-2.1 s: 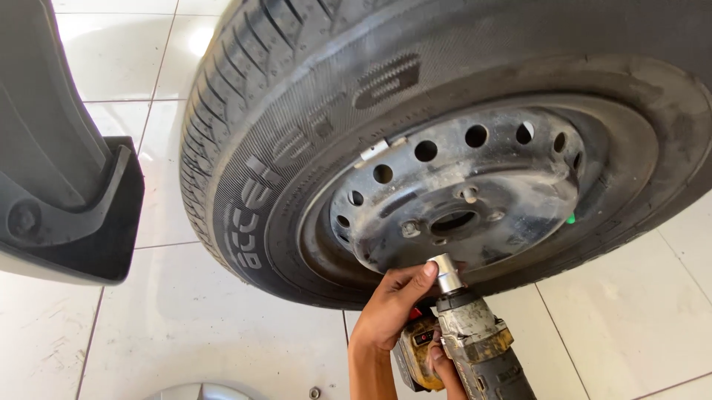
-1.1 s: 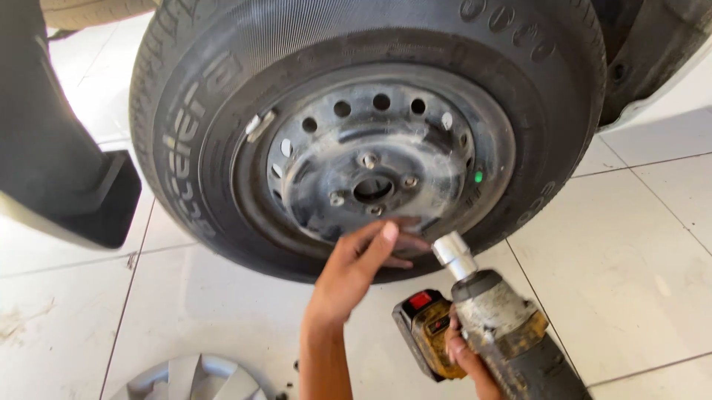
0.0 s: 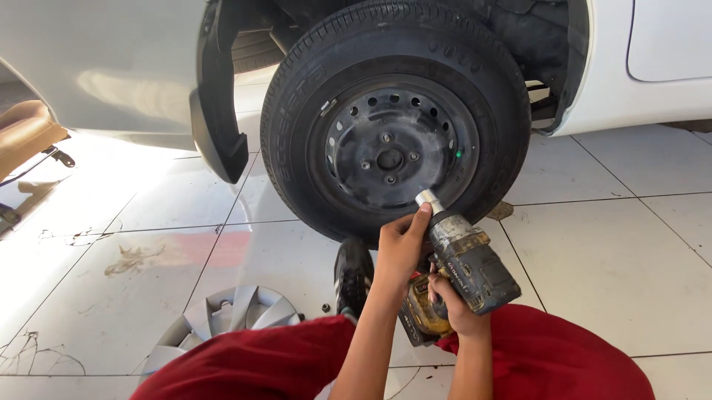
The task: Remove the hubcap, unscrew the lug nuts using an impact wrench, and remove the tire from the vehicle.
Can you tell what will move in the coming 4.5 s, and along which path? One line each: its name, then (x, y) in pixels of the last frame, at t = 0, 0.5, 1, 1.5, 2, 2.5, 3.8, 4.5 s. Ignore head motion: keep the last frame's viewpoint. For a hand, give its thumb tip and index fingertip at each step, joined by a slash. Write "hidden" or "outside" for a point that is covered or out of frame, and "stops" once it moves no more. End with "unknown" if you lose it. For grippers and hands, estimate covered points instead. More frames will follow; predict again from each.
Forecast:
cordless impact wrench: (458, 267) (448, 256) (402, 223) (389, 201) (381, 194) (381, 190) (390, 204) (377, 190)
left hand: (426, 205)/(441, 222) (414, 202)/(430, 218) (371, 178)/(386, 189) (363, 170)/(377, 177) (356, 164)/(373, 172) (353, 160)/(371, 169) (362, 157)/(378, 160) (333, 102)/(343, 104)
right hand: (437, 277)/(440, 261) (427, 271)/(427, 261) (388, 236)/(387, 232) (377, 212)/(377, 212) (369, 202)/(373, 190) (368, 200)/(371, 192) (378, 219)/(379, 216) (360, 214)/(361, 192)

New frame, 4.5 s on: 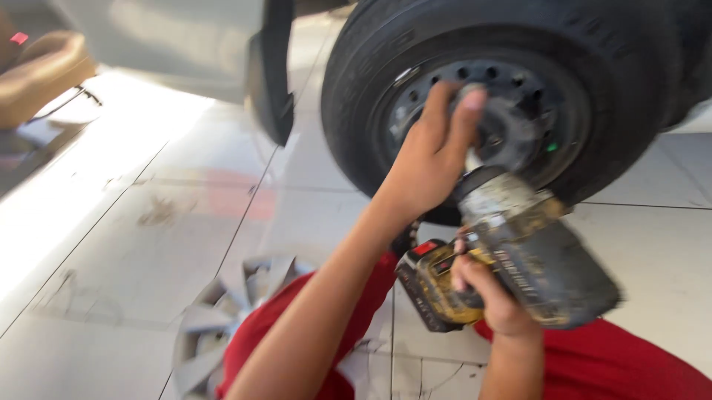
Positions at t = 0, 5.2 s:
cordless impact wrench: (512, 239) (305, 230)
black tire on steel rim: (487, 117) (452, 127)
right hand: (466, 260)/(469, 227) (469, 72)/outside

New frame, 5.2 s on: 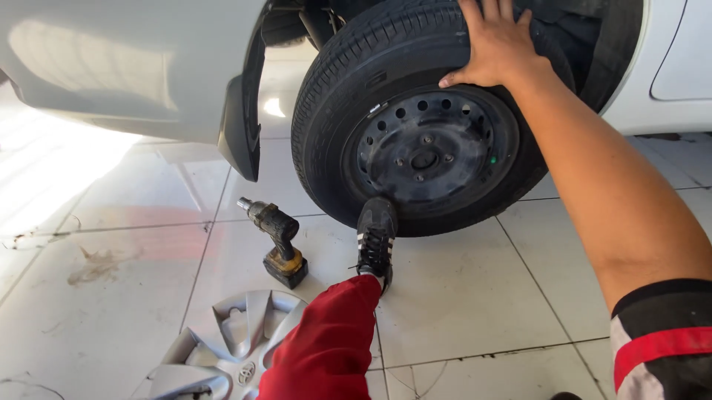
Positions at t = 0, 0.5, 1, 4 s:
black tire on steel rim: (428, 136) (439, 169) (428, 172) (549, 306)
right hand: (445, 86)/outside (455, 87)/(481, 44) (437, 142)/(455, 101) (666, 369)/(642, 369)

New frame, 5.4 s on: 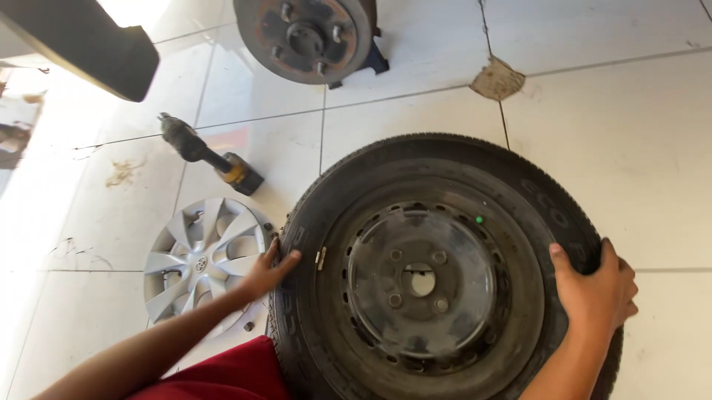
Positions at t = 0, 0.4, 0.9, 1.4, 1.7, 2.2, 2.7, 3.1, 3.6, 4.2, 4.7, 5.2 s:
black tire on steel rim: (434, 280) (404, 275) (433, 269) (457, 265) (437, 256) (400, 278) stops
silver hubcap: (204, 264) (171, 269) (120, 292) stops
metal lug nut: hidden (244, 221) (244, 221) (252, 213) (257, 208) (353, 256) (370, 257) (368, 254) (371, 254) hidden hidden (353, 252)
left hand: (291, 256)/(276, 241) (213, 268)/(219, 241) (270, 239)/(269, 209) (272, 229)/(277, 213) (273, 221)/(270, 213) (377, 263)/(375, 245) (386, 269)/(391, 242) (385, 262)/(390, 241) (386, 256)/(393, 242) (385, 259)/(396, 244) (385, 260)/(394, 247) (377, 258)/(387, 232)
right hand: (551, 249)/(609, 245) (526, 241)/(578, 228) unknown

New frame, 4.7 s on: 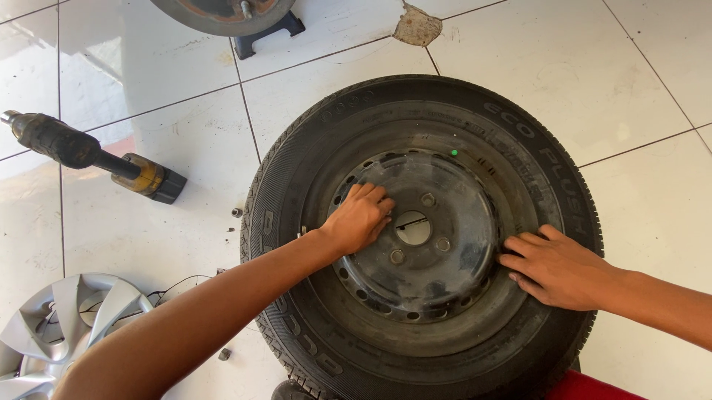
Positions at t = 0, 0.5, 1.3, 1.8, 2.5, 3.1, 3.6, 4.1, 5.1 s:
metal lug nut: hidden (380, 208) (364, 215) stops
metal lug nut: (236, 212) (236, 212) (236, 212) (283, 229) (393, 269) (431, 179) (419, 191) stops
metal lug nut: (224, 354) (224, 354) (224, 354) (224, 354) hidden hidden hidden (224, 278) (425, 236)
left hand: (387, 221)/(393, 206) (386, 217)/(392, 187) (230, 251)/(203, 225) (263, 259)/(262, 247) (405, 304)/(394, 258) (230, 289)/(225, 283) (243, 355)/(243, 336) (244, 280)/(232, 258) (266, 248)/(250, 222)
right hand: (514, 280)/(497, 263) (515, 279)/(500, 263) (533, 304)/(518, 286) (528, 296)/(500, 267) (381, 279)/(378, 272) (423, 191)/(431, 175) (428, 201)/(421, 182) (419, 208)/(403, 170) (426, 247)/(419, 240)

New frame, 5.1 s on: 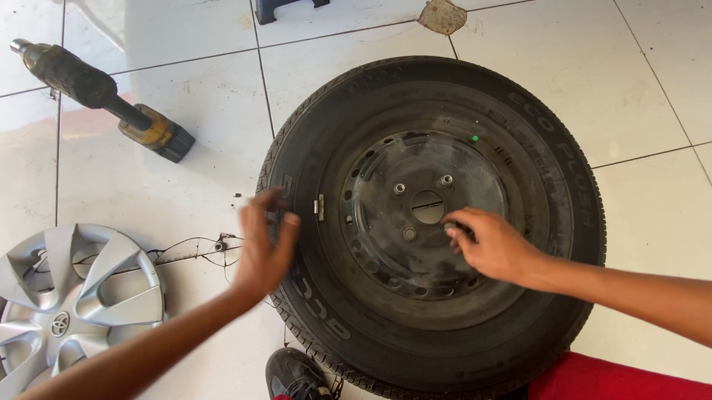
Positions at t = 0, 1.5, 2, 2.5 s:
metal lug nut: (220, 246) (414, 238) (416, 243) (418, 248)
left hand: (294, 218)/(279, 190) (409, 249)/(415, 226) (412, 248)/(417, 232) (407, 260)/(416, 237)
right hand: (449, 237)/(441, 230) (467, 249)/(449, 216) (466, 252)/(447, 218) (466, 257)/(448, 225)

